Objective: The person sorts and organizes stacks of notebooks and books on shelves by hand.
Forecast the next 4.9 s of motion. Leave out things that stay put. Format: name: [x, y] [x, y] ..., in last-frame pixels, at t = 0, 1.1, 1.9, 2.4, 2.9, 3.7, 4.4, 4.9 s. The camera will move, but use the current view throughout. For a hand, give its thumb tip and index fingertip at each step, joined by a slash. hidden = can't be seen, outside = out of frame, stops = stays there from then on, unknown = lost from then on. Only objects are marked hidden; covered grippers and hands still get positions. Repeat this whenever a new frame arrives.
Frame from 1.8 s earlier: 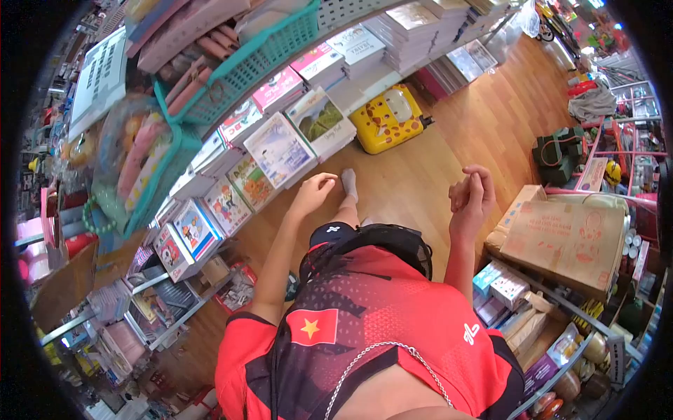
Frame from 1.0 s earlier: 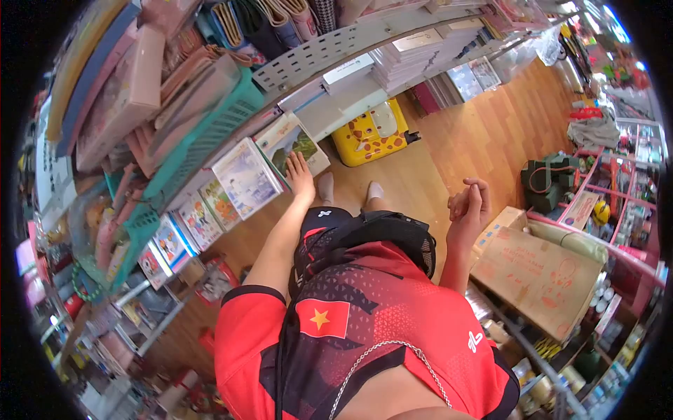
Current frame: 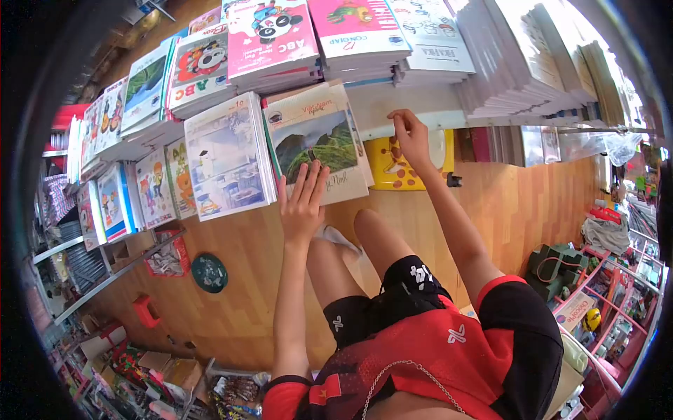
notebook with green mountain cover: [316, 145] [313, 155] [390, 132] [389, 133] [389, 135] [392, 133] [391, 136] [373, 149]
white Pika Pika cat notebook: [429, 34] [429, 34] [429, 34] [429, 34] [429, 34] [436, 34] [451, 79] [482, 121]
left hand: [312, 197]/[326, 168] [311, 208]/[313, 194] [390, 164]/[395, 151] [387, 165]/[393, 148] [390, 167]/[397, 149] [393, 168]/[402, 151] [391, 168]/[399, 150] [418, 192]/[408, 165]
right hand: [396, 118]/[391, 118] [385, 123]/[381, 118] [451, 156]/[446, 152] [437, 156]/[430, 151] [414, 163]/[410, 152] [427, 69]/[434, 53] [467, 128]/[469, 125] [539, 169]/[537, 155]

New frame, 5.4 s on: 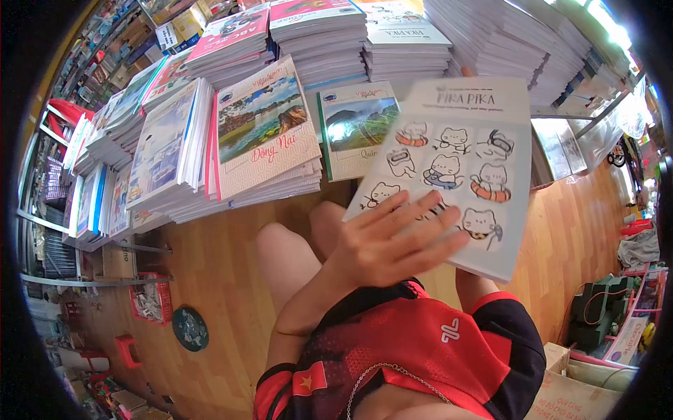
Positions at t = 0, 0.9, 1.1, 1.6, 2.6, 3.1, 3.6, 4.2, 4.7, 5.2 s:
white Pika Pika cat notebook: [447, 173] [398, 151] [397, 151] [398, 153] [386, 154] [391, 158] [399, 155] [394, 147] [382, 140] [370, 119]
left hand: [434, 244]/[459, 232] [408, 211]/[415, 193] [408, 211]/[413, 195] [406, 212]/[410, 196] [336, 184]/[292, 164] [346, 186]/[353, 168] [378, 187]/[381, 162] [394, 208]/[416, 193] [399, 201]/[404, 195] [399, 200]/[398, 181]
right hand: [491, 108]/[478, 94] [460, 150]/[436, 146] [457, 152]/[434, 146] [455, 158]/[434, 154] [440, 175]/[434, 156] [437, 175]/[434, 156] [438, 169]/[432, 156] [465, 157]/[434, 154] [457, 151]/[438, 148] [431, 142]/[430, 143]

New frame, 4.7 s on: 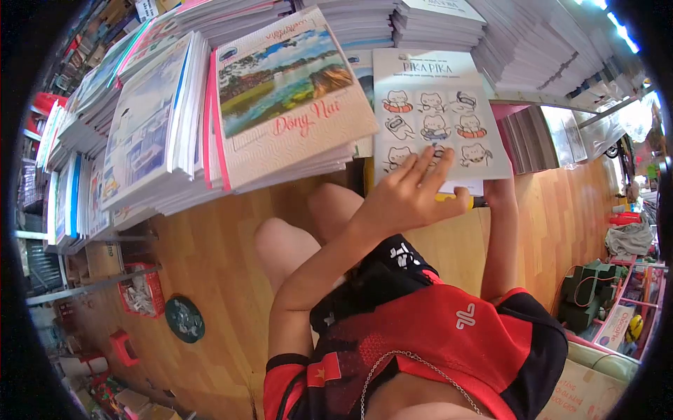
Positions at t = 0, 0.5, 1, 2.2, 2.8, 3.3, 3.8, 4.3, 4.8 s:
white Pika Pika cat notebook: [436, 118] [419, 77] [520, 25] hidden outside outside outside outside outside
black box device with barcode and cable: hidden hidden hidden outside [318, 399] outside outside hidden hidden
left hand: [446, 187]/[456, 182] [448, 187]/[448, 166] [499, 195]/[499, 224] [85, 35]/[157, 53] [330, 365]/[252, 333] [299, 415]/[248, 354] outside/[234, 368] unknown
right hand: [495, 135]/[473, 129] [473, 123]/[467, 123] [555, 101]/[543, 107] unknown

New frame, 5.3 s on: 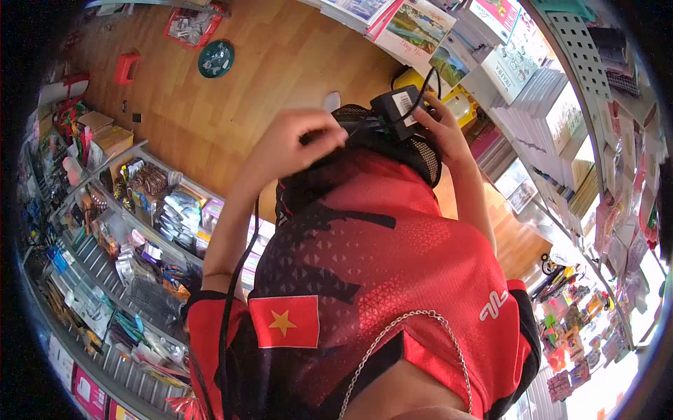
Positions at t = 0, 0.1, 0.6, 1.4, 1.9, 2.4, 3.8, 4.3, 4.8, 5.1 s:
black box device with barcode and cable: [399, 110] [402, 107] [420, 97] [393, 153] [379, 154] [366, 163] [353, 125] [342, 123] [347, 128] [353, 142]
left hand: [336, 143]/[339, 124] [355, 159]/[365, 140] [366, 148]/[368, 123] [337, 196]/[355, 182] [337, 205]/[357, 193] [330, 207]/[342, 201] [350, 127]/[355, 100] [340, 136]/[368, 105] [353, 139]/[368, 114] [362, 147]/[364, 106]
right hand: [415, 106]/[414, 94] [419, 105]/[416, 92] [433, 96]/[439, 81] [403, 160]/[404, 125] [393, 143]/[364, 116] [369, 157]/[338, 146] [362, 135]/[379, 106] [411, 144]/[407, 141] [413, 123]/[407, 110] [425, 132]/[420, 117]

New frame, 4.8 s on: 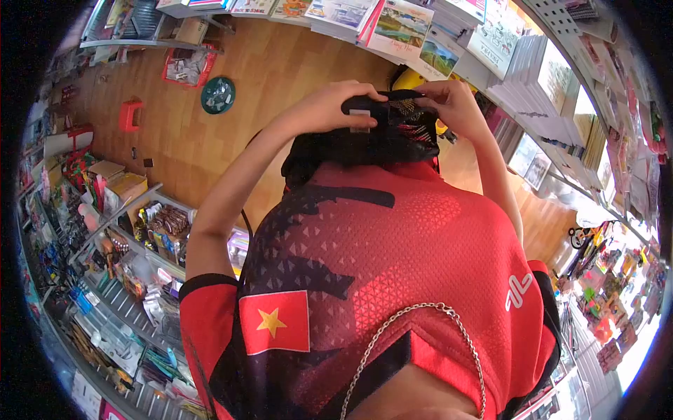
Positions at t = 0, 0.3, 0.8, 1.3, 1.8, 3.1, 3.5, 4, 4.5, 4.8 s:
black box device with barcode and cable: [364, 113] [372, 125] [374, 124] [376, 123] [378, 122] hidden hidden hidden hidden hidden
left hand: [371, 122]/[380, 99] [381, 127]/[374, 92] [415, 135]/[408, 130] [414, 152]/[409, 148] [311, 141]/[300, 147] [300, 140]/[302, 137] [315, 154]/[299, 156] [307, 167]/[298, 172] [357, 144]/[344, 128] [381, 141]/[365, 126]
right hand: [421, 99]/[413, 89] [434, 102]/[426, 91] [438, 106]/[431, 94] [428, 118]/[424, 110] [418, 125]/[423, 122] [307, 148]/[321, 126] [307, 138]/[315, 132] [372, 119]/[389, 120] [383, 111]/[384, 121] [414, 101]/[410, 110]

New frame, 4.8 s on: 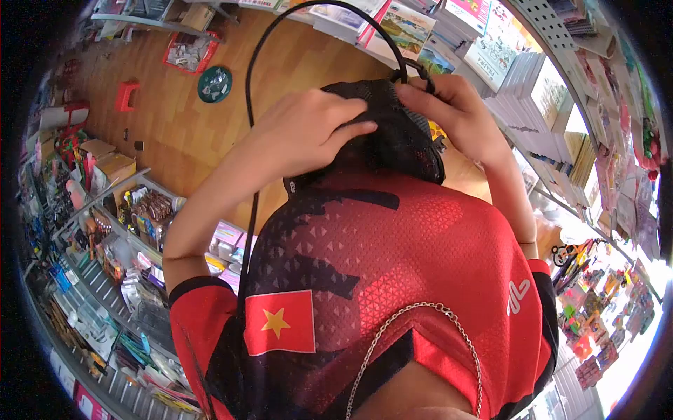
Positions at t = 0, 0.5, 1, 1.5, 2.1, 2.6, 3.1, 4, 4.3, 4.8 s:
left hand: [366, 129]/[352, 115] [321, 145]/[316, 139] [316, 137]/[313, 122] [298, 153]/[286, 146] [292, 146]/[335, 111] [279, 140]/[327, 113] [289, 137]/[328, 114] [310, 136]/[306, 137] [318, 129]/[314, 130] [257, 106]/[266, 100]
right hand: [400, 92]/[397, 103] [391, 119]/[399, 133] [410, 71]/[390, 77] [384, 84]/[386, 90] [382, 147]/[388, 142] [424, 116]/[435, 109] [367, 119]/[371, 107] [429, 142]/[422, 136] [423, 141]/[423, 134] [401, 125]/[407, 119]

